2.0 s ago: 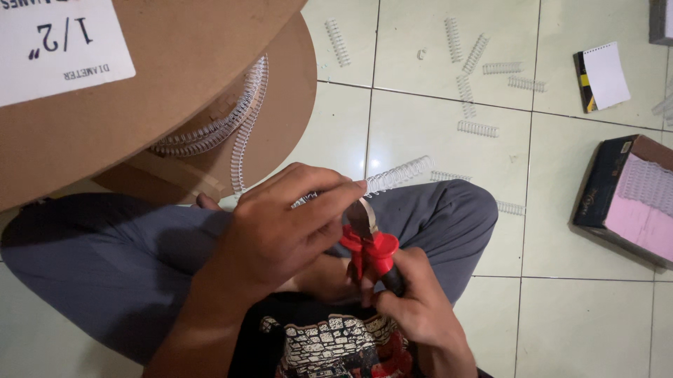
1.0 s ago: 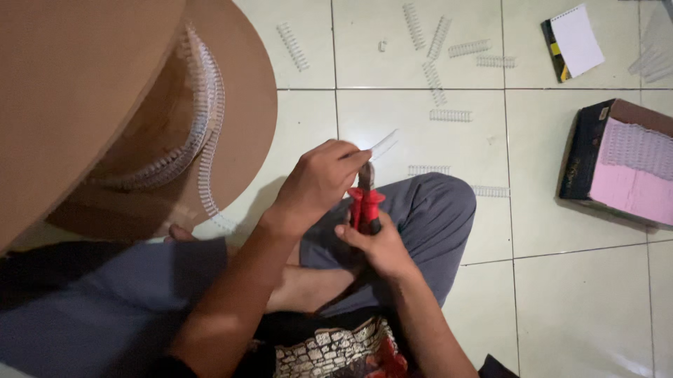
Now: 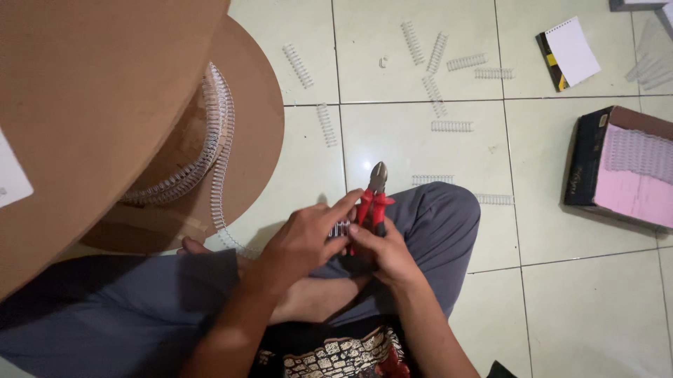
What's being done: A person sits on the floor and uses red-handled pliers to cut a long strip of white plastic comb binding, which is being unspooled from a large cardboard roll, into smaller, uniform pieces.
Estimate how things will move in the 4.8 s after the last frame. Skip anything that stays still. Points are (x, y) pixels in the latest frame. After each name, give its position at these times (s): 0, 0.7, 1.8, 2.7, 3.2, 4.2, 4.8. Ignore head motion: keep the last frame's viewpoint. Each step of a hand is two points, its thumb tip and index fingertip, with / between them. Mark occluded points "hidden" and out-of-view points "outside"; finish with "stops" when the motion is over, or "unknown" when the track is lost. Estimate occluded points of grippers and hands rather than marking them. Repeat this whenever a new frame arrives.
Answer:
red-handled pliers: (374, 201) (360, 208) (400, 183) (396, 263) (380, 276) (359, 293) (349, 296)
long white binding strip: (218, 205) (213, 214) (217, 231) (225, 198) (225, 206) (219, 217) (218, 217)
left hand: (346, 248)/(361, 196) (342, 268)/(342, 212) (325, 253)/(332, 238) (306, 254)/(302, 221) (301, 274)/(306, 236) (305, 282)/(310, 243) (313, 285)/(315, 248)
right hand: (349, 233)/(355, 223) (331, 247)/(344, 236) (380, 237)/(372, 209) (392, 326)/(353, 269) (390, 334)/(346, 298) (367, 351)/(327, 311) (364, 360)/(330, 335)

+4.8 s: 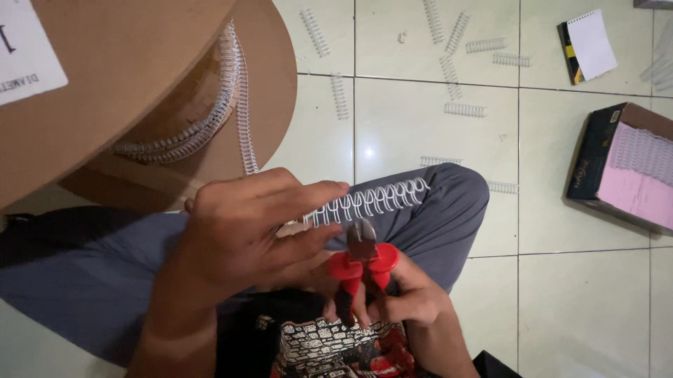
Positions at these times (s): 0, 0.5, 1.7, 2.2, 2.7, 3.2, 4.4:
red-handled pliers: (364, 260) (356, 268) (348, 261) (346, 259) (382, 220) (399, 192) (383, 213)
long white binding strip: (248, 158) (244, 163) (239, 168) (240, 169) (251, 162) (258, 150) (252, 200)
short white binding piece: hidden hidden (367, 181) (365, 178) (411, 143) hidden (366, 150)
left hand: (341, 236)/(344, 200) (339, 225)/(354, 192) (326, 212)/(346, 188) (325, 218)/(345, 189) (372, 173)/(396, 156) (395, 159)/(406, 151) (350, 278)/(348, 207)
right hand: (376, 323)/(343, 296) (374, 329)/(340, 283) (367, 315)/(344, 307) (368, 315)/(343, 305) (355, 257)/(374, 256) (369, 221)/(377, 221) (359, 265)/(360, 232)

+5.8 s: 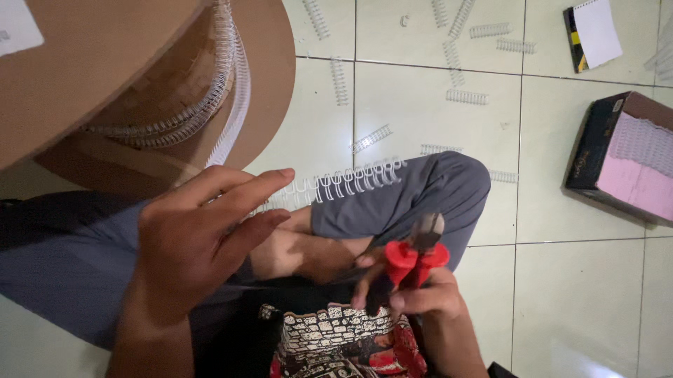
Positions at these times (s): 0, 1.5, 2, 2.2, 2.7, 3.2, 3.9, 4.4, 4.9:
red-handled pliers: (414, 256) (373, 270) (358, 272) (355, 268) (344, 272) (338, 275) (335, 258) (336, 252) (337, 252)
long white binding strip: (221, 152) (224, 167) (223, 168) (223, 169) (222, 170) (226, 170) (218, 164) stops
left hand: (281, 217)/(288, 184) (282, 230)/(288, 202) (288, 234)/(293, 204) (286, 232)/(294, 204) (297, 241)/(302, 206) (309, 237)/(308, 202) (309, 217)/(312, 196) (310, 209)/(311, 193) (316, 215)/(316, 196)
right hand: (401, 311)/(364, 268) (380, 324)/(330, 287) (369, 329)/(318, 291) (369, 327)/(315, 288) (363, 328)/(308, 291) (359, 334)/(303, 298) (344, 303)/(338, 308) (349, 299)/(342, 295) (344, 295)/(342, 294)

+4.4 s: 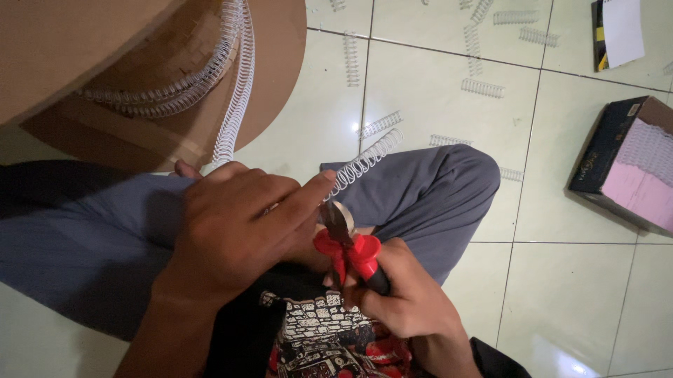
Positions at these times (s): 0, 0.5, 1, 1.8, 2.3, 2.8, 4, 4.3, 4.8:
red-handled pliers: (347, 248) (348, 248) (350, 249) (404, 163) (427, 113) (440, 109) (455, 162) (457, 166) (376, 216)
long white binding strip: (225, 145) (230, 146) (233, 146) (288, 90) (289, 83) (291, 95) (266, 131) (238, 114) (236, 110)
short white binding piece: (368, 160) (371, 160) (373, 159) (443, 100) (447, 70) hidden (338, 100) stops
left hand: (327, 204)/(331, 186) (335, 211)/(335, 190) (334, 211)/(341, 193) (409, 112)/(425, 109) (422, 73)/(440, 67) (411, 133)/(404, 117) (342, 234)/(357, 192) (312, 199)/(323, 165) (293, 182)/(297, 150)
right hand: (358, 298)/(352, 294) (353, 294)/(352, 294) (356, 296)/(358, 291) (359, 213)/(367, 192) (394, 145)/(403, 146) (409, 139)/(412, 129) (414, 210)/(417, 181) (416, 203)/(420, 173) (377, 278)/(336, 223)

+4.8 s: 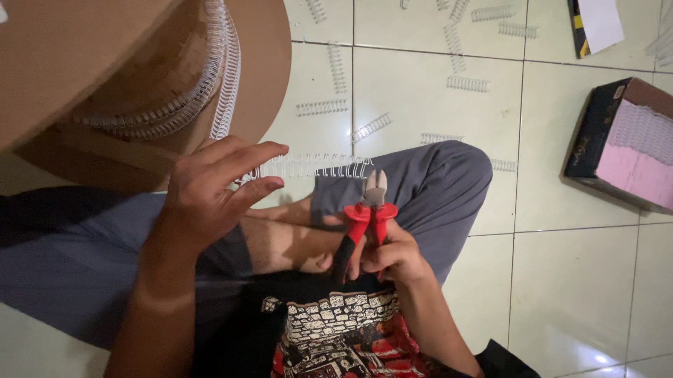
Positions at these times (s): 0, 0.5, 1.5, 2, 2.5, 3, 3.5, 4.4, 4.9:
red-handled pliers: (369, 215) (366, 220) (348, 229) (348, 233) (341, 232) (334, 229) (329, 232) (345, 213) (367, 193)
long white binding strip: (222, 124) (221, 126) (222, 130) (226, 129) (230, 129) (234, 127) (234, 126) (245, 114) (274, 89)
short white binding piece: hidden hidden hidden hidden hidden hidden hidden (361, 148) (387, 129)
left hand: (281, 187)/(284, 157) (282, 193)/(286, 161) (288, 194)/(292, 163) (296, 193)/(298, 163) (301, 191)/(304, 162) (313, 197)/(314, 164) (313, 193)/(312, 167) (318, 171)/(333, 157) (346, 139)/(363, 136)
right hand: (374, 275)/(331, 225) (374, 280)/(328, 238) (360, 285)/(316, 252) (360, 289)/(318, 251) (354, 286)/(311, 246) (350, 285)/(308, 241) (351, 289)/(304, 250) (358, 261)/(350, 253) (374, 238)/(379, 229)

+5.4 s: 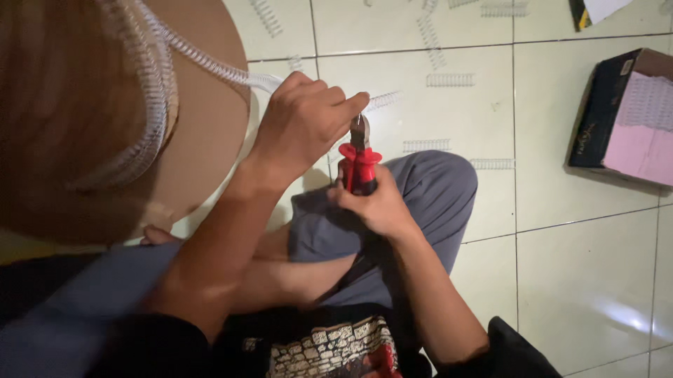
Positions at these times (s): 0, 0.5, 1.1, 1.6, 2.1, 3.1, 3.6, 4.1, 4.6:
red-handled pliers: (360, 158) (389, 119) (346, 190) (343, 200) (366, 189) (386, 221) (340, 233) (341, 228) (335, 228)
long white binding strip: (233, 76) (238, 69) (224, 177) (207, 180) (310, 221) (221, 216) (226, 229) (235, 244) (236, 194)
large cardboard spool: (116, 113) (116, 113) (116, 113) (116, 113) (116, 113) outside (14, 131) stops
short white binding piece: (381, 102) (352, 70) outside stops
left hand: (340, 110)/(360, 108) (356, 131)/(356, 101) (286, 232)/(309, 195) (287, 228)/(299, 179) (320, 200)/(328, 48) outside (195, 137)/(163, 134) (174, 129)/(162, 128) (158, 119)/(145, 108)
right hand: (330, 194)/(348, 194) (355, 151)/(363, 147) (304, 239)/(313, 216) (304, 256)/(311, 226) (323, 243)/(334, 221) (361, 283)/(360, 253) (328, 290)/(329, 266) (329, 283)/(330, 261) (326, 284)/(325, 258)

